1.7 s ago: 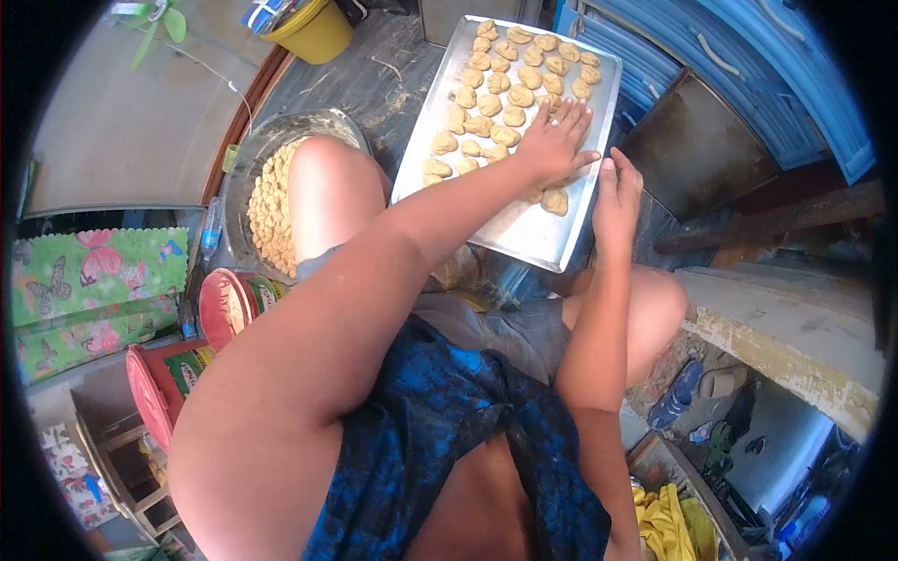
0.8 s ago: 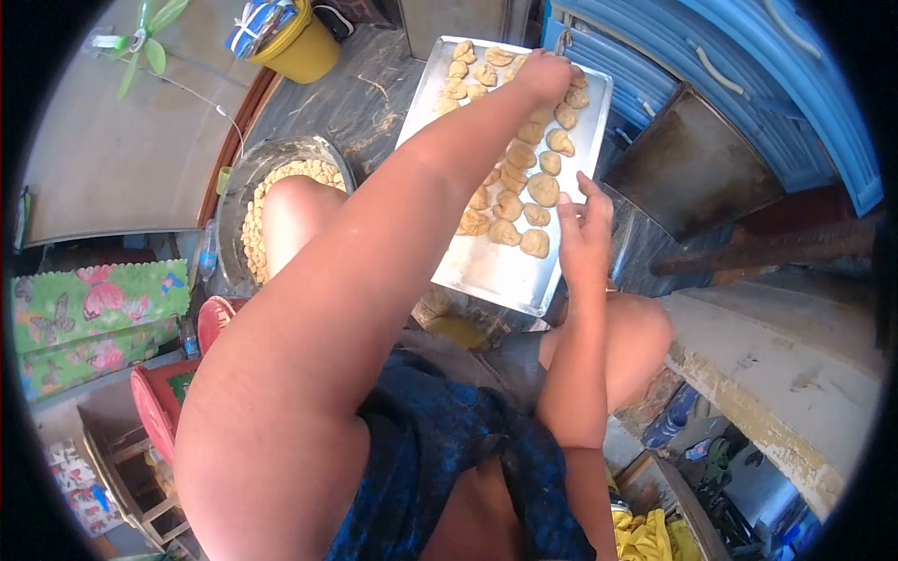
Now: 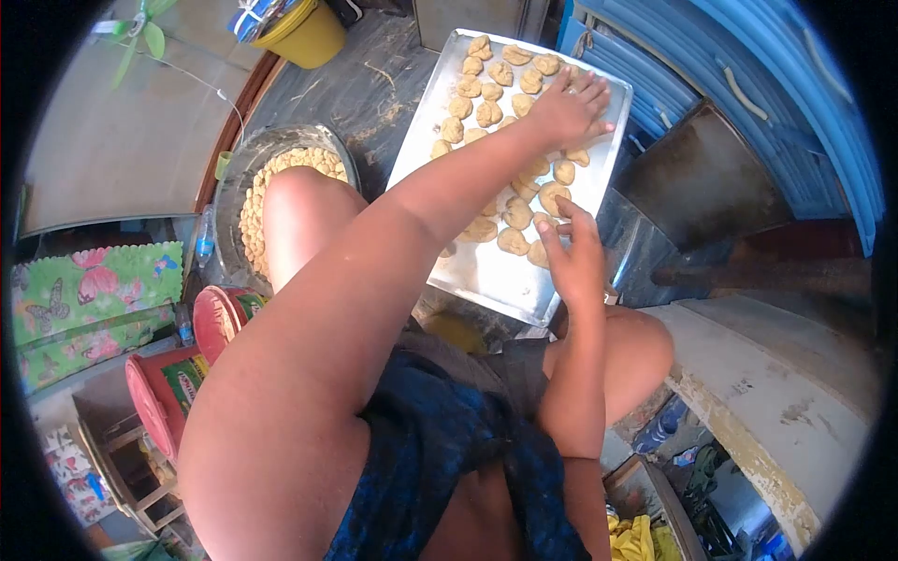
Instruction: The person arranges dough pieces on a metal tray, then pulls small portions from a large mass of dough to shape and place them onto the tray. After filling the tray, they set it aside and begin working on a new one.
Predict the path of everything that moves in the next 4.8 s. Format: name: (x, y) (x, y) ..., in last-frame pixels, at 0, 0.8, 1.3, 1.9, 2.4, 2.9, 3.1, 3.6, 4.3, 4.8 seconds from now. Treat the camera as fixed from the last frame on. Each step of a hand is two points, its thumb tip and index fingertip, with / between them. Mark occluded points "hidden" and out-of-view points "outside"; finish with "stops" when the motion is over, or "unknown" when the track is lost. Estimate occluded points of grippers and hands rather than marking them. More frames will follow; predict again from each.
left hand: (608, 131)/(609, 89) (570, 121)/(556, 73) (558, 152)/(554, 120) (563, 145)/(551, 111) (585, 129)/(566, 83) (539, 217)/(539, 168) (541, 215)/(538, 164) (444, 217)/(422, 171) (446, 203)/(445, 170) (440, 212)/(443, 179)
right hand: (543, 225)/(560, 201) (539, 228)/(557, 206) (532, 225)/(550, 204) (538, 229)/(552, 207) (532, 223)/(547, 200) (539, 220)/(553, 198) (537, 212)/(556, 191) (490, 155)/(532, 132) (451, 179)/(474, 141) (467, 165)/(492, 128)

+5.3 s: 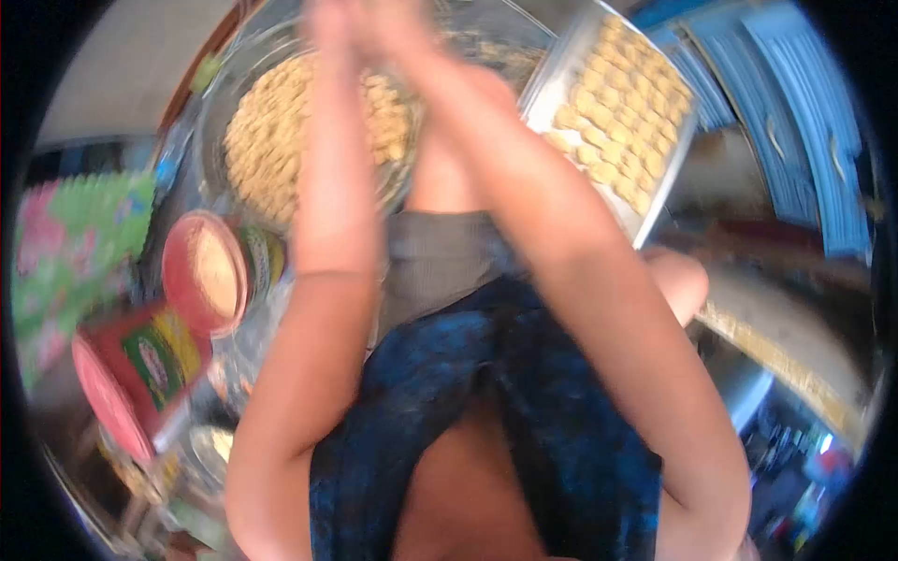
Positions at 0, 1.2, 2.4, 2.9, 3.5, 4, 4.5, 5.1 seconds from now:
handful of yellow dough pieces: hidden hidden (558, 173) (543, 159) (539, 149) (552, 153) (557, 152) (562, 157)
left hand: outside (326, 136)/(321, 136) (557, 164)/(563, 139) (547, 145)/(560, 129) (542, 136)/(550, 123) (558, 144)/(561, 132) (566, 147)/(569, 129) (568, 151)/(570, 133)
right hand: outside (286, 73)/(279, 28) (583, 172)/(574, 152) (602, 151)/(601, 137) (591, 163)/(592, 153) (584, 182)/(583, 170) (574, 188)/(570, 174) (585, 195)/(595, 183)

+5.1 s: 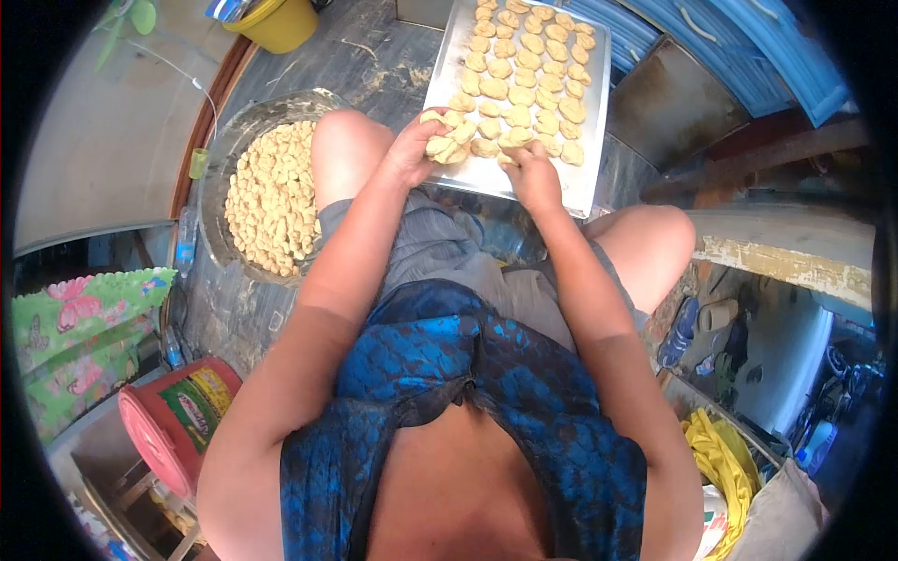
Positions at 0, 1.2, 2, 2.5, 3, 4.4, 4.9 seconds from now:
handful of yellow dough pieces: (449, 137) (468, 163) (477, 177) (481, 170) (493, 191) (478, 168) (478, 168)
left hand: (447, 129)/(451, 114) (461, 152)/(471, 137) (475, 166)/(482, 152) (481, 162)/(487, 146) (493, 178)/(501, 163) (489, 159)/(491, 146) (488, 157)/(489, 149)
right hand: (503, 166)/(511, 151) (536, 166)/(541, 162) (577, 144)/(581, 128) (578, 88)/(585, 74) (502, 209)/(498, 171) (584, 31)/(592, 24) (577, 40)/(594, 37)

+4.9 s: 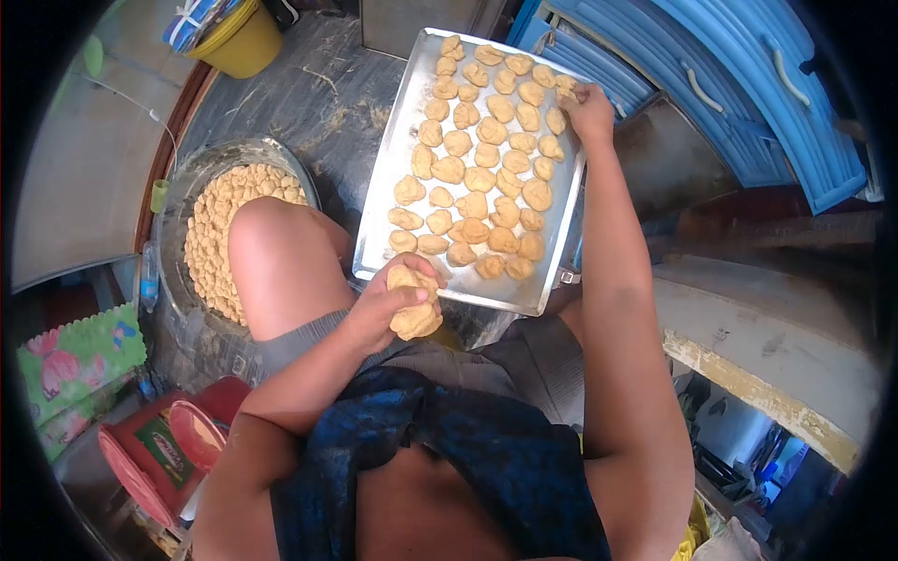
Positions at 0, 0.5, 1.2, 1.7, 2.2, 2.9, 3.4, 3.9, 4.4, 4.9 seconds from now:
handful of yellow dough pieces: (414, 303) (414, 303) (404, 305) (396, 305) (399, 307) (390, 307) (401, 312) (407, 312) stops
left hand: (425, 294)/(430, 273) (427, 295)/(431, 273) (415, 296)/(421, 275) (408, 297)/(412, 275) (412, 301)/(417, 277) (403, 302)/(408, 278) (415, 306)/(419, 283) (420, 306)/(423, 283) (423, 307)/(427, 284) (425, 311)/(429, 290)
right hand: (556, 99)/(578, 93) (532, 88)/(538, 78) (489, 70)/(501, 55) (471, 86)/(464, 74) (452, 94)/(446, 79) (491, 67)/(498, 63) (521, 95)/(530, 79) (560, 112)/(566, 97) (572, 126)/(574, 111) (551, 144)/(557, 127)

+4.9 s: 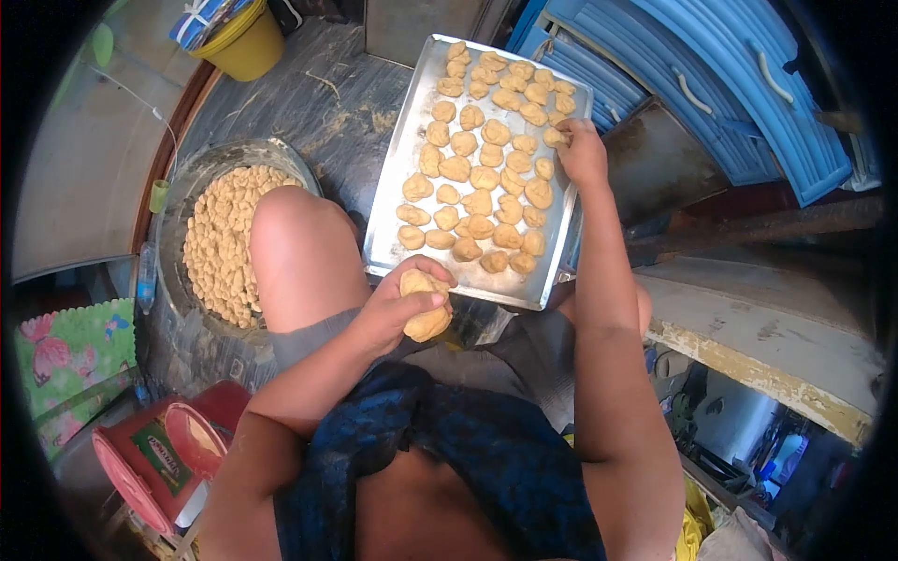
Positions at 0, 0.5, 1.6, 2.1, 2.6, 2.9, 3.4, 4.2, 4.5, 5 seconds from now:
handful of yellow dough pieces: (425, 306) (422, 308) (408, 311) (411, 313) (414, 313) (419, 316) (427, 317) stops
left hand: (440, 298)/(442, 278) (437, 302)/(440, 281) (426, 306)/(430, 284) (429, 307)/(432, 286) (431, 308)/(434, 286) (436, 312)/(439, 290) (444, 313)/(447, 290) (448, 315)/(450, 296) stops
right hand: (552, 145)/(557, 130) (518, 133)/(521, 117) (451, 107)/(458, 95) (439, 136)/(448, 116) (487, 137)/(498, 121) (508, 149)/(513, 135) (543, 162)/(551, 145) (544, 189)/(554, 171) (533, 182)/(542, 165) (491, 164)/(500, 150)

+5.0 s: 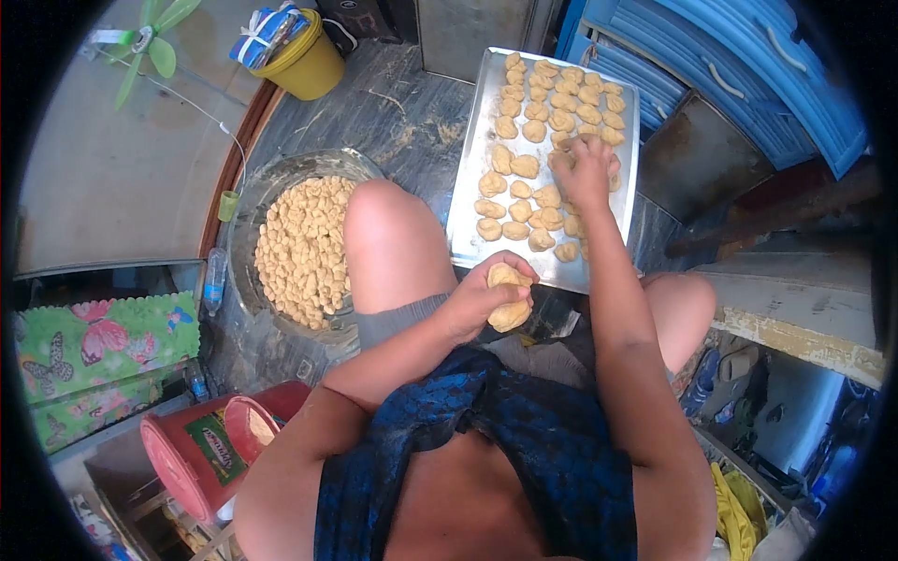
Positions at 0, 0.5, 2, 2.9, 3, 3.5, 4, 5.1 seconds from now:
small yellow dough piece: hidden hidden hidden (601, 233) (601, 233) (603, 219) hidden (609, 202)
small yellow dough piece: hidden hidden hidden (576, 226) (576, 226) (576, 226) (582, 216) (587, 196)
right hand: (556, 161)/(563, 148) (517, 169)/(515, 150) (552, 205)/(554, 190) (604, 210)/(609, 192) (603, 208)/(610, 189) (603, 232)/(608, 217) (583, 224)/(585, 208) (498, 216)/(501, 200)

